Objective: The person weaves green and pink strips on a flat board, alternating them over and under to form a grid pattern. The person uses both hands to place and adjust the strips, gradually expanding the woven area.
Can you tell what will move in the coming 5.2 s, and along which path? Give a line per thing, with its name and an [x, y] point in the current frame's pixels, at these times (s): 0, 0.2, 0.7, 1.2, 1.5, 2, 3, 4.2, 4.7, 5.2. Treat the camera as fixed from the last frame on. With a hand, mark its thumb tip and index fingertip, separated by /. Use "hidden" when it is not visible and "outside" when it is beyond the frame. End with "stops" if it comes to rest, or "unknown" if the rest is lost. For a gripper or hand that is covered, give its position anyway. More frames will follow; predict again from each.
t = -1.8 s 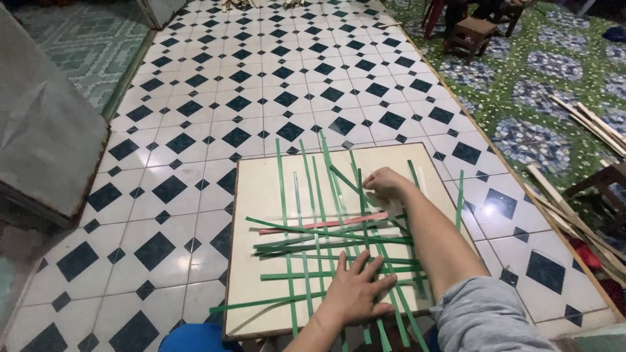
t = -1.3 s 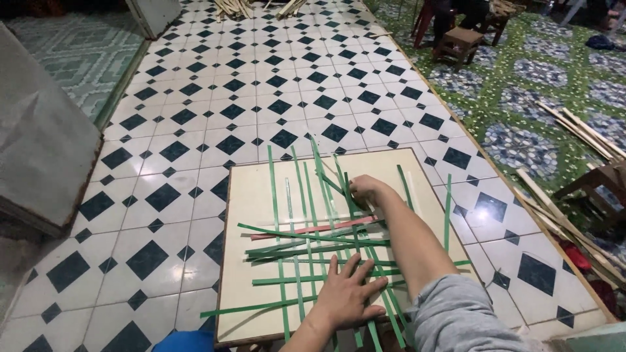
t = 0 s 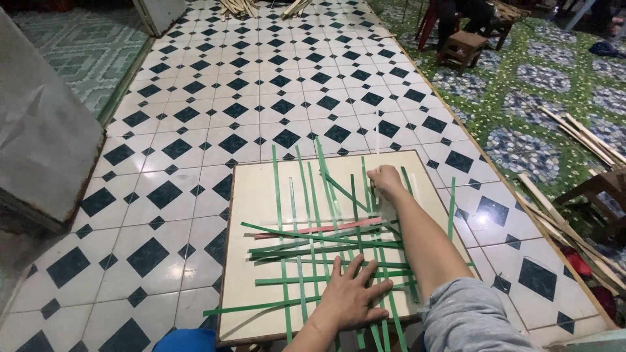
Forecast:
white strip: [378, 156] [381, 154] [396, 202] [370, 182] [356, 171] [350, 189] [320, 202] [364, 205] stops
dark green strip: [408, 184] [408, 184] [408, 184] [408, 184] [408, 184] [408, 184] [408, 184] [425, 219] [438, 228] [443, 221]
right hand: [369, 172]/[377, 179] [373, 168]/[377, 176] [394, 180]/[386, 181] [384, 186]/[378, 192] [377, 188]/[378, 188] [375, 189]/[373, 190] [324, 206]/[329, 211] [417, 218]/[457, 198] [429, 214]/[443, 220] [440, 213]/[442, 203]

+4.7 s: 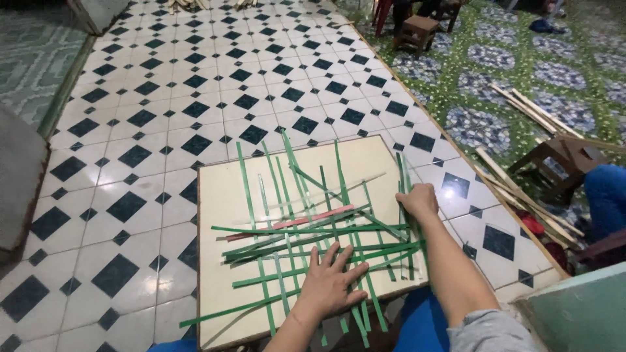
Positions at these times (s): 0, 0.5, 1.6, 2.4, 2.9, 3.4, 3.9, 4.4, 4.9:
white strip: [333, 194] [333, 194] [333, 194] [340, 191] [341, 179] [348, 177] [348, 183] [342, 182] [335, 191]
right hand: [396, 195]/[410, 199] [406, 192]/[408, 183] [408, 192]/[411, 188] [290, 204]/[292, 201] [304, 189]/[313, 190] [323, 184]/[327, 189] [301, 201]/[301, 204] [302, 208]/[302, 207] [280, 211]/[281, 205]

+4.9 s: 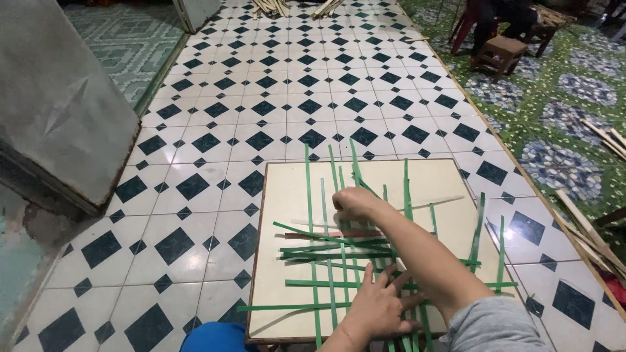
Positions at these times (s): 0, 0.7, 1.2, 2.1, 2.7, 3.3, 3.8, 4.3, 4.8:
white strip: [403, 209] [407, 211] [412, 219] [404, 221] [396, 219] [376, 215] stops
left hand: [421, 326]/[425, 297] [422, 325]/[427, 298] [418, 325]/[425, 297] [421, 326]/[427, 301] [421, 327]/[428, 298] [420, 324]/[427, 288] [424, 322]/[424, 286] outside/[427, 330] [422, 325]/[427, 297]
right hand: [338, 218]/[341, 213] [349, 215]/[351, 217] [350, 212]/[349, 213] [351, 213]/[350, 216] [334, 214]/[336, 216] [309, 214]/[308, 216] [310, 209]/[310, 210] [312, 208]/[312, 206] [448, 205]/[434, 203]

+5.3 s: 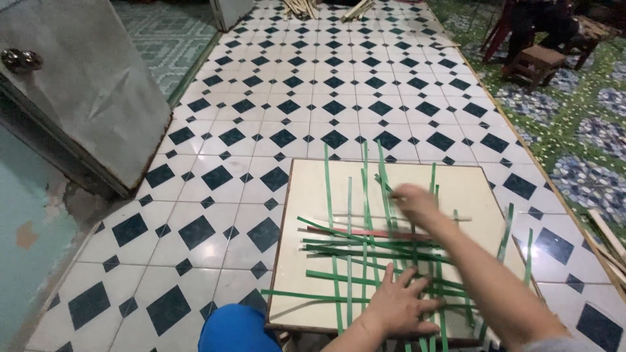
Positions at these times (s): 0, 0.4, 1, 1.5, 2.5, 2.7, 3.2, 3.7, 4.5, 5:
white strip: [396, 217] [403, 221] [399, 220] [394, 218] [377, 215] [377, 216] [367, 218] [373, 223] [384, 223] [373, 223]
left hand: [439, 329]/[444, 303] [442, 327]/[443, 285] [444, 321]/[444, 283] [435, 323]/[443, 282] [440, 329]/[444, 305] [440, 330]/[444, 305] [439, 331]/[443, 307] [437, 329]/[444, 306] [440, 327]/[439, 300] [438, 330]/[445, 304]
right hand: [391, 202]/[387, 203] [338, 215]/[339, 216] [330, 216]/[326, 208] [329, 212]/[331, 219] [445, 214]/[440, 215] [442, 215]/[438, 217] [373, 235]/[373, 224] [374, 230]/[372, 227] [352, 230]/[353, 232] [366, 234]/[364, 232]

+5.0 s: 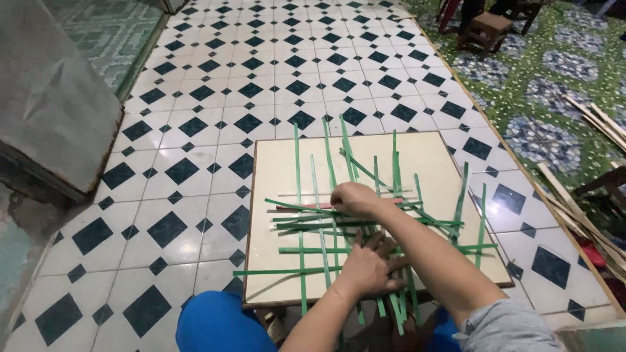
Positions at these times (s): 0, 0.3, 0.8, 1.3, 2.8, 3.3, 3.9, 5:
long green strip: [347, 216] [347, 216] [347, 216] [347, 216] [391, 222] [404, 237] [613, 219] hidden
right hand: [335, 208]/[333, 207] [365, 200]/[360, 199] [408, 225]/[405, 220] [464, 219]/[456, 217] [400, 228]/[394, 225] [407, 238]/[407, 236] [501, 203]/[489, 203] [427, 174]/[423, 174]

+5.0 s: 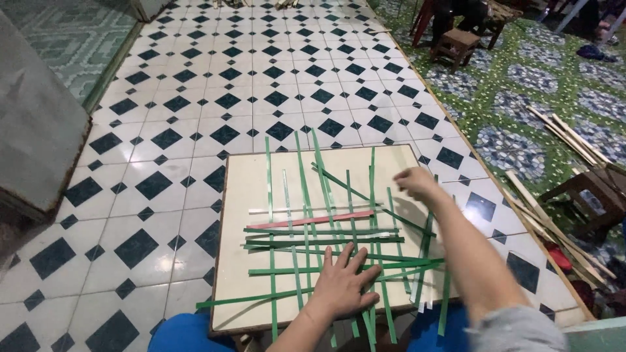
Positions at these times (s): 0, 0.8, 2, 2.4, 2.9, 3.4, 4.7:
long green strip: hidden hidden [475, 170] [473, 154] [432, 193] [404, 196] [409, 216]
right hand: [397, 185]/[393, 185] [360, 181]/[361, 182] [441, 177]/[423, 182] [438, 173]/[431, 185] [400, 193]/[393, 194] [393, 200]/[392, 197] [339, 202]/[339, 197]

